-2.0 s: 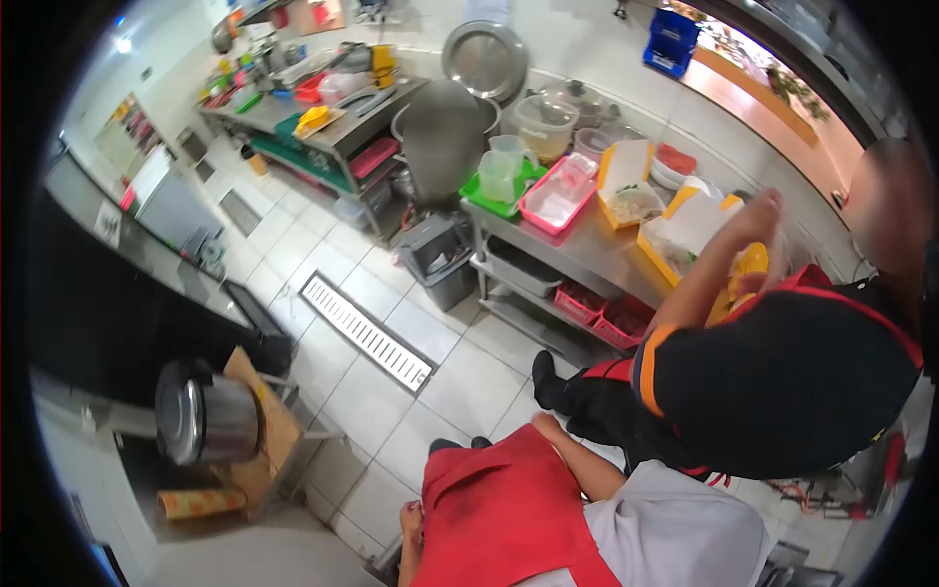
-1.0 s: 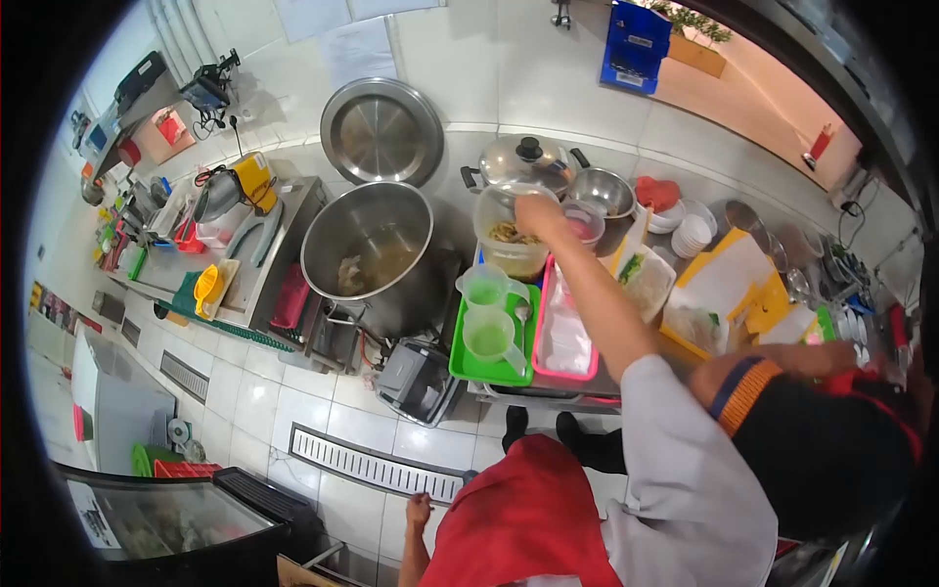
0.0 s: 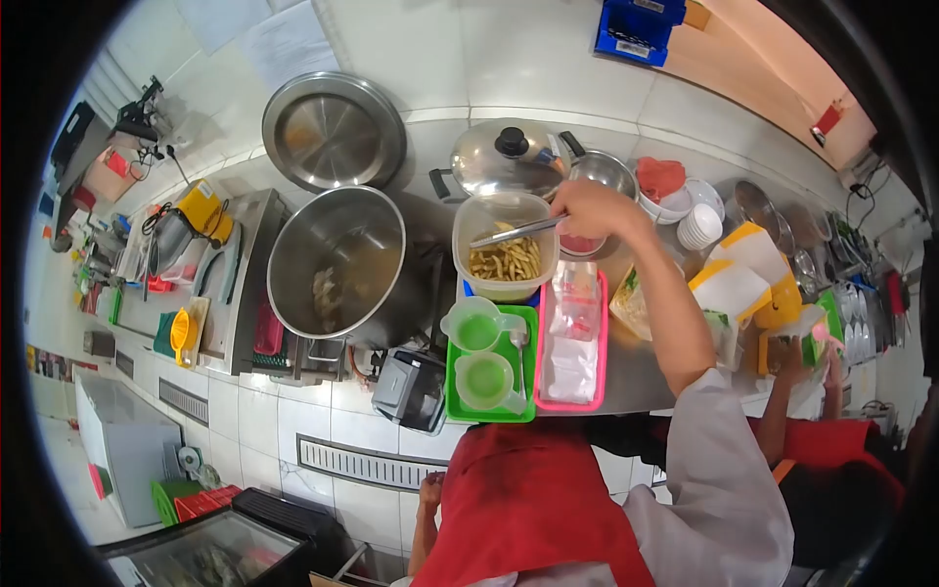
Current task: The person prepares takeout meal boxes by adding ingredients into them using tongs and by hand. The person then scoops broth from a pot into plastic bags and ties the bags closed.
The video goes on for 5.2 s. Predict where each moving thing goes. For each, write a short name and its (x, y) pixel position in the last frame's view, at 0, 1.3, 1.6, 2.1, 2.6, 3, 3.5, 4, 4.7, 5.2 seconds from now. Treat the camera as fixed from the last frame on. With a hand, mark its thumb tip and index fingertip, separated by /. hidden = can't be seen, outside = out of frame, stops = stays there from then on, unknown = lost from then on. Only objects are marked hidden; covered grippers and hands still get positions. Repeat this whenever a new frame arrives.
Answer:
metal tongs: (519, 230) (655, 305) (661, 307) (667, 308) (680, 316) (684, 324) (692, 324) (687, 325) (687, 321) (698, 338)
yellow takeout box: (631, 301) (631, 301) (631, 301) (631, 301) (642, 274) (647, 277) (648, 278) (651, 277) (651, 275) (645, 283)
left hand: (443, 475)/(445, 472) (425, 449)/(425, 447) (425, 448)/(427, 447) (514, 431)/(504, 428) (635, 298)/(628, 299) (648, 303)/(635, 295) (632, 301)/(630, 298) (632, 300)/(631, 298) (630, 298)/(627, 298) (620, 391)/(604, 388)
right hand: (563, 227)/(559, 219) (680, 298)/(678, 297) (686, 302)/(684, 298) (692, 305)/(690, 303) (701, 307)/(697, 306) (708, 320)/(705, 317) (717, 325)/(714, 322) (710, 321)/(706, 320) (709, 318)/(705, 317) (735, 362)/(734, 343)

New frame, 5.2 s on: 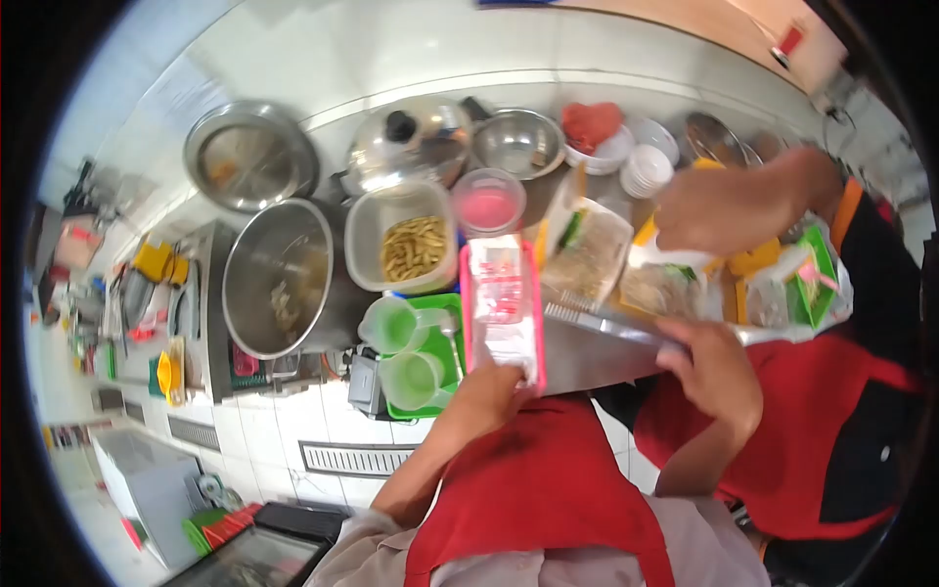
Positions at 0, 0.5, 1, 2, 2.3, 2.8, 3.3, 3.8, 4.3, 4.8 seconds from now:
metal tongs: (613, 327) (377, 257) (392, 242) (392, 238) (394, 261) (408, 281) (558, 364) (672, 311) (668, 311) (667, 303)
left hand: (534, 389)/(520, 386) (398, 458)/(396, 478) (409, 449)/(408, 450) (399, 448)/(399, 453) (397, 444)/(397, 447) (397, 426)/(402, 434) (399, 423)/(401, 428) (410, 415)/(415, 421) (419, 419)/(423, 425) (424, 421)/(427, 426)
right hand: (667, 354)/(665, 329) (411, 246)/(412, 237) (420, 224)/(424, 215) (417, 220)/(421, 216) (428, 257)/(431, 249) (441, 306)/(440, 294) (573, 408)/(581, 392) (679, 345)/(685, 343) (685, 337)/(688, 336) (692, 330)/(696, 327)

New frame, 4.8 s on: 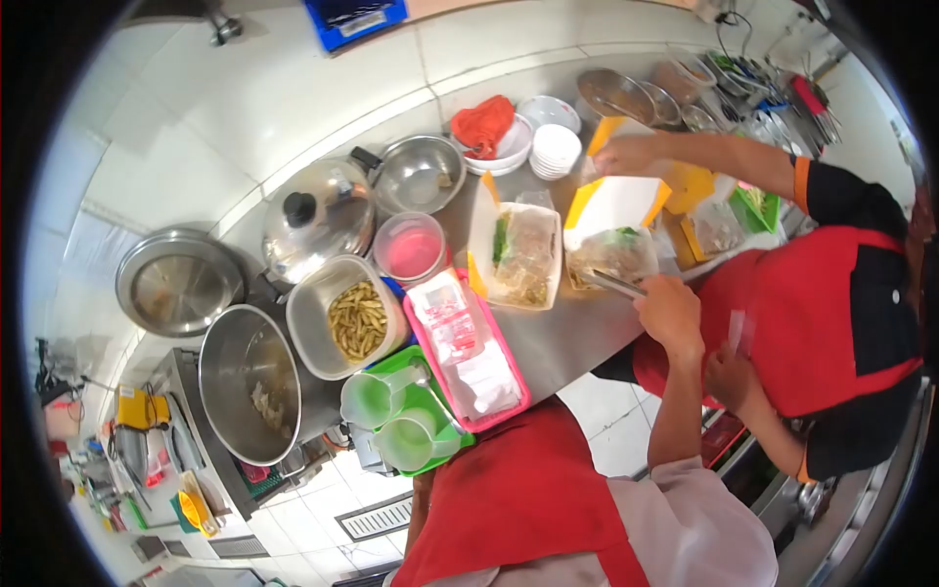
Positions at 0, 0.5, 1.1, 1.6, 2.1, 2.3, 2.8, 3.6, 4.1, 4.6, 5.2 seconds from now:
metal tongs: (616, 285) (346, 305) (322, 317) (314, 319) (344, 390) (398, 392) (666, 156) (663, 153) (631, 167) (618, 173) (656, 170)
yellow takeout box: (612, 235) (612, 235) (612, 235) (612, 235) (612, 235) (612, 235) (612, 235) (640, 222) (633, 223) (634, 230) (622, 236)
yellow takeout box: (624, 147) (624, 147) (624, 147) (624, 147) (624, 147) (624, 147) (624, 147) (624, 147) (624, 147) (624, 147) (637, 162)
left hand: (437, 464)/(442, 467) (438, 469)/(439, 468) (438, 494)/(438, 493) (421, 488)/(426, 487) (422, 485)/(427, 485) (424, 482)/(430, 483) (424, 530)/(420, 526) (629, 247)/(622, 217) (627, 258)/(619, 222) (636, 262)/(629, 235) (601, 199)/(599, 186)
right hand: (649, 302)/(653, 296) (382, 297)/(377, 286) (320, 301)/(326, 298) (343, 301)/(336, 294) (395, 416)/(384, 396) (447, 427)/(440, 402) (708, 195)/(714, 176) (695, 161)/(691, 155) (660, 164)/(658, 163) (637, 173)/(636, 169) (684, 179)/(683, 178)

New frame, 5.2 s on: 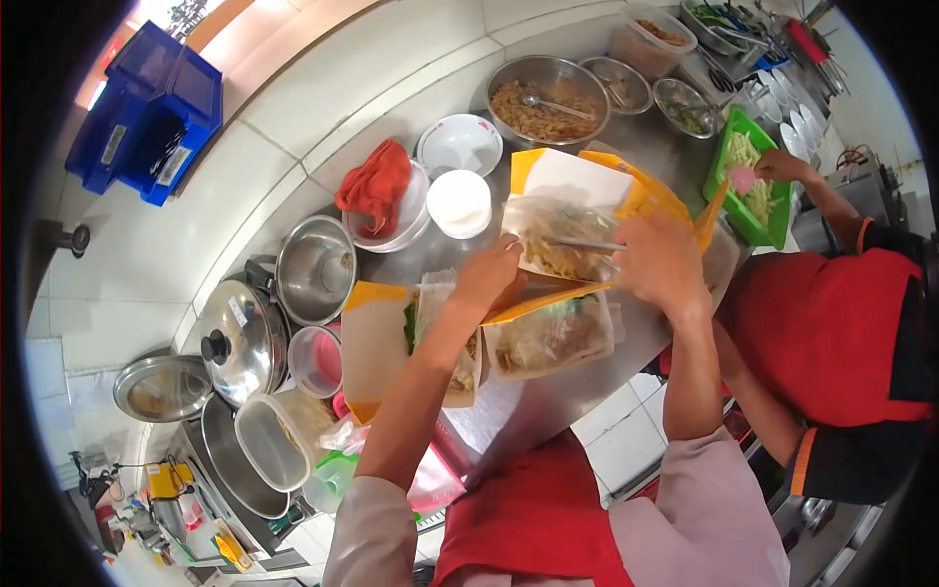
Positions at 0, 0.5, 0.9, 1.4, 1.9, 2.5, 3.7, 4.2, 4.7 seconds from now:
metal tongs: (584, 244) (548, 252) (562, 242) (546, 255) (569, 235) (558, 250) (253, 476) (373, 542) (671, 420)
yellow takeout box: (566, 216) (563, 215) (563, 216) (561, 215) (563, 216) (566, 212) (567, 181) stops
left hand: (520, 275)/(519, 254) (518, 284)/(511, 259) (515, 282)/(507, 272) (507, 280)/(509, 269) (508, 281)/(515, 254) (507, 297)/(513, 274) (435, 550)/(437, 549) (438, 528)/(440, 523) (482, 509)/(482, 506)
right hand: (630, 255)/(631, 250) (582, 255)/(581, 255) (604, 252)/(603, 250) (584, 252)/(584, 256) (611, 243)/(612, 246) (609, 272)/(621, 267) (253, 468)/(258, 463) (433, 559)/(429, 549) (685, 450)/(691, 438)

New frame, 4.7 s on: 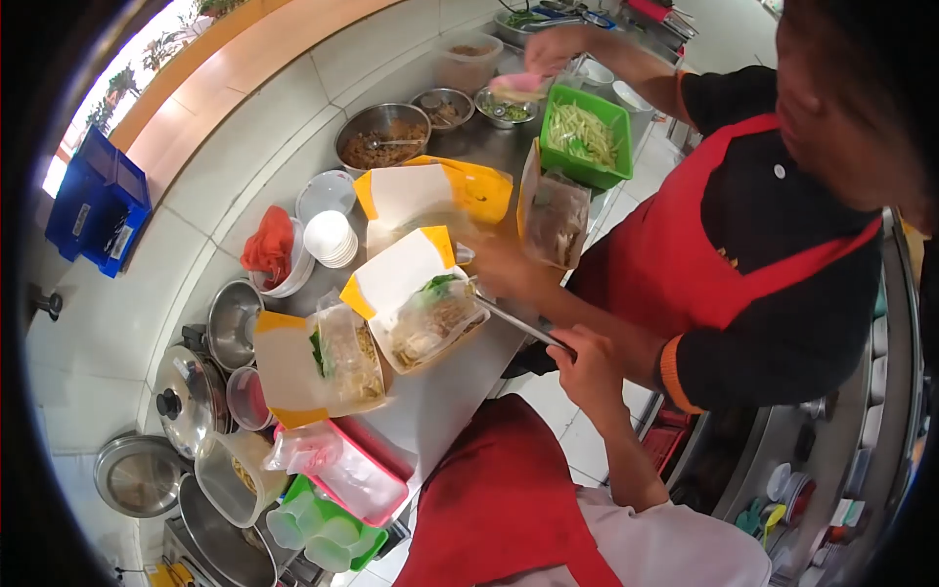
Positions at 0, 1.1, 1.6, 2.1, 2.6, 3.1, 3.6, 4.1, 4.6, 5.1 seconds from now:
metal tongs: (524, 326) (403, 407) (204, 482) (208, 490) (211, 486) (215, 488) (208, 491) (225, 466) (332, 251) (481, 128)
left hand: (439, 510)/(440, 510) (429, 538)/(429, 536) (438, 549)/(438, 552) (426, 555)/(430, 553) (413, 559)/(420, 556) (417, 559)/(425, 555) (412, 560)/(418, 557) (421, 566)/(427, 567) (336, 489)/(343, 489) (393, 185)/(396, 152)
right hand: (554, 349)/(556, 337) (460, 431)/(460, 399) (208, 473)/(207, 469) (208, 479)/(210, 475) (211, 473)/(212, 469) (220, 479)/(221, 476) (214, 481)/(209, 473) (250, 466)/(245, 456) (376, 249)/(368, 233) (516, 137)/(516, 127)

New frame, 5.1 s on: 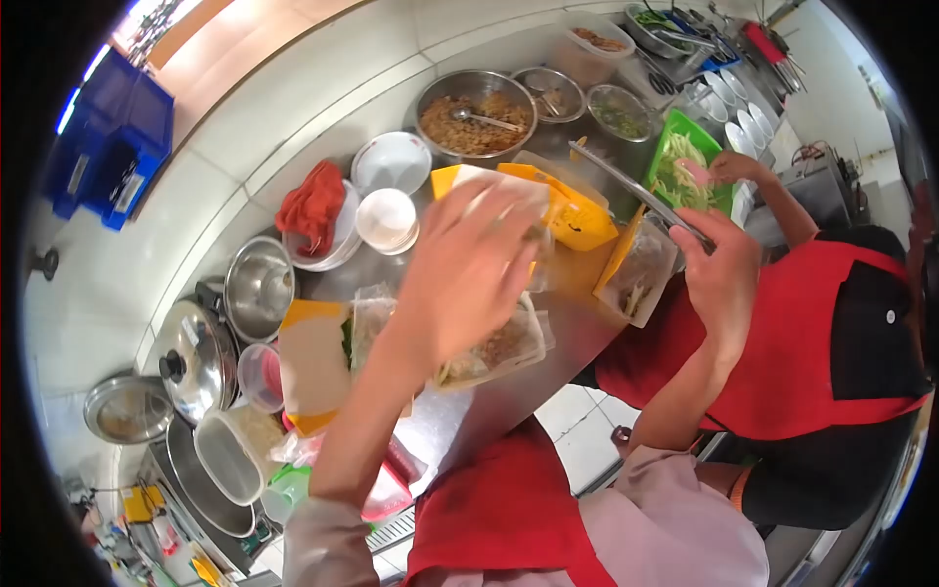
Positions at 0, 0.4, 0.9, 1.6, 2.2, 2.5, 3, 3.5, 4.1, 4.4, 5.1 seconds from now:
metal tongs: (643, 195) (651, 193) (638, 188) (192, 471) (198, 491) (181, 495) (619, 203) (619, 152) (154, 451) (204, 497) (235, 506)
yellow takeout box: (493, 345) (493, 345) (493, 345) (493, 345) (493, 345) (493, 345) (493, 345) (484, 331) (438, 361) stops
yellow takeout box: (496, 205) (518, 245) (495, 218) (474, 223) stops
left hand: (521, 251)/(540, 206) (520, 234)/(542, 214) (442, 221)/(475, 177) outside outside outside (359, 544)/(354, 520) (438, 356)/(425, 321) (417, 506)/(399, 468) outside/(365, 565) (386, 560)/(396, 559)
right hand: (681, 231)/(684, 215) (682, 208)/(684, 199) (675, 201)/(674, 181) (193, 460)/(196, 456) (202, 486)/(203, 480) (208, 510)/(203, 503) (637, 167)/(637, 164) (672, 174)/(676, 163) (174, 446)/(144, 429) (211, 485)/(203, 474) (372, 548)/(365, 535)

